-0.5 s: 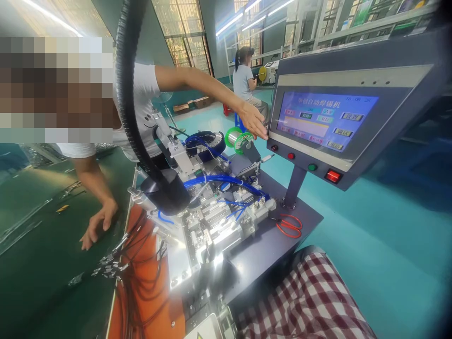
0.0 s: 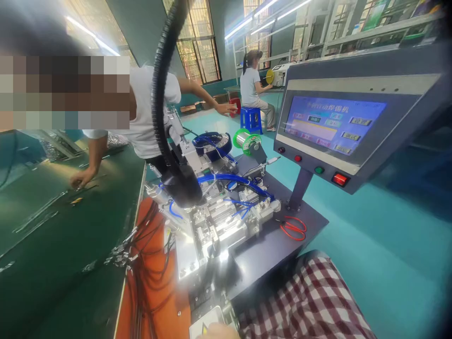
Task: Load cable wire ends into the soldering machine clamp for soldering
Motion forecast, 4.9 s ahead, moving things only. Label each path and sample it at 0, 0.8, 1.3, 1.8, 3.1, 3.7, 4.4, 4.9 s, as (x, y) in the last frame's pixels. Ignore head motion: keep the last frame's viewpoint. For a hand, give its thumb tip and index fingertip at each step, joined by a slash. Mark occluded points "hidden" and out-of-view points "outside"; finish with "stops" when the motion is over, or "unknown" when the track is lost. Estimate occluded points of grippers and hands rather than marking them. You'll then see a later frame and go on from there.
black cable with stripped wire ends: hidden (204, 310) (203, 319) (197, 318) (193, 320) (191, 317) (191, 315) (192, 319)

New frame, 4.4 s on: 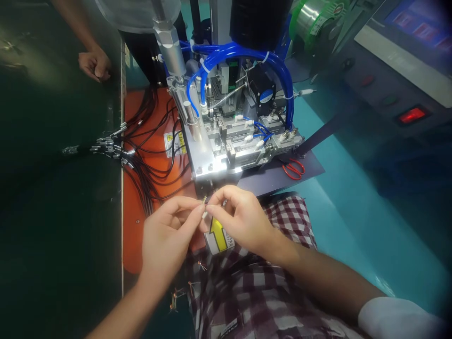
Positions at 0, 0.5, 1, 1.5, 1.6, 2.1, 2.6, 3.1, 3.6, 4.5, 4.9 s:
black cable with stripped wire ends: (203, 203) (204, 206) (208, 213) (206, 209) stops
left hand: (208, 205)/(200, 209) (208, 207)/(202, 213) (212, 215)/(208, 220) (209, 208)/(204, 217) (209, 209)/(204, 217) (210, 208)/(205, 213) (207, 206)/(204, 214) (209, 205)/(206, 209) (207, 207)/(205, 212) stops
right hand: (209, 207)/(211, 213) (211, 203)/(213, 209) (206, 207)/(211, 212) (210, 207)/(216, 209) (210, 207)/(214, 210) (212, 205)/(213, 207) (213, 208)/(218, 212) (211, 207)/(216, 209) (210, 204)/(215, 206) (218, 204)/(217, 206) (217, 204)/(219, 207)

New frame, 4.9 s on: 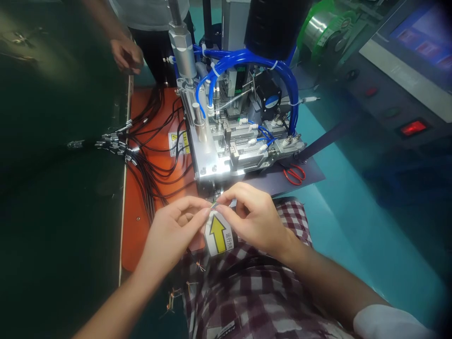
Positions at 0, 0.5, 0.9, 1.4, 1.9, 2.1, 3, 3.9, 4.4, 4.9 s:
left hand: (213, 209)/(208, 211) (213, 208)/(208, 211) (211, 208)/(209, 208) (207, 217)/(209, 217) (212, 211)/(208, 213) (211, 211)/(208, 217) (213, 214)/(209, 223) (211, 210)/(207, 218) (215, 214)/(209, 219) (215, 213)/(209, 218)
right hand: (219, 205)/(221, 207) (221, 207)/(223, 211) (221, 203)/(221, 205) (210, 212)/(215, 215) (212, 206)/(215, 211) (215, 202)/(215, 207) (211, 210)/(219, 214) (214, 210)/(217, 212) (221, 212)/(220, 216) (222, 210)/(223, 213)

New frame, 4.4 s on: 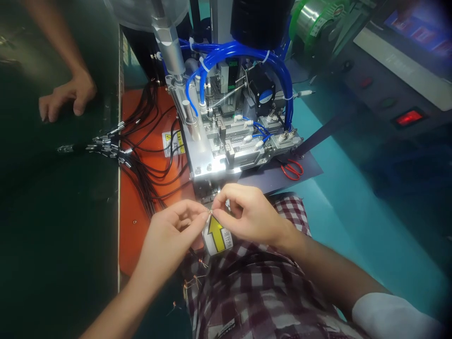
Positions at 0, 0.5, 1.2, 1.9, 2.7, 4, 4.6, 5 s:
left hand: (212, 214)/(206, 219) (211, 212)/(206, 218) (211, 218)/(208, 221) (213, 223)/(207, 228) (209, 220)/(204, 223) (212, 215)/(207, 216) (210, 212)/(206, 218) (209, 211)/(203, 222)
right hand: (217, 211)/(217, 215) (218, 210)/(220, 212) (213, 213)/(219, 217) (213, 222)/(218, 223) (210, 215)/(215, 221) (218, 205)/(222, 214) (217, 202)/(223, 214) (214, 202)/(218, 212)

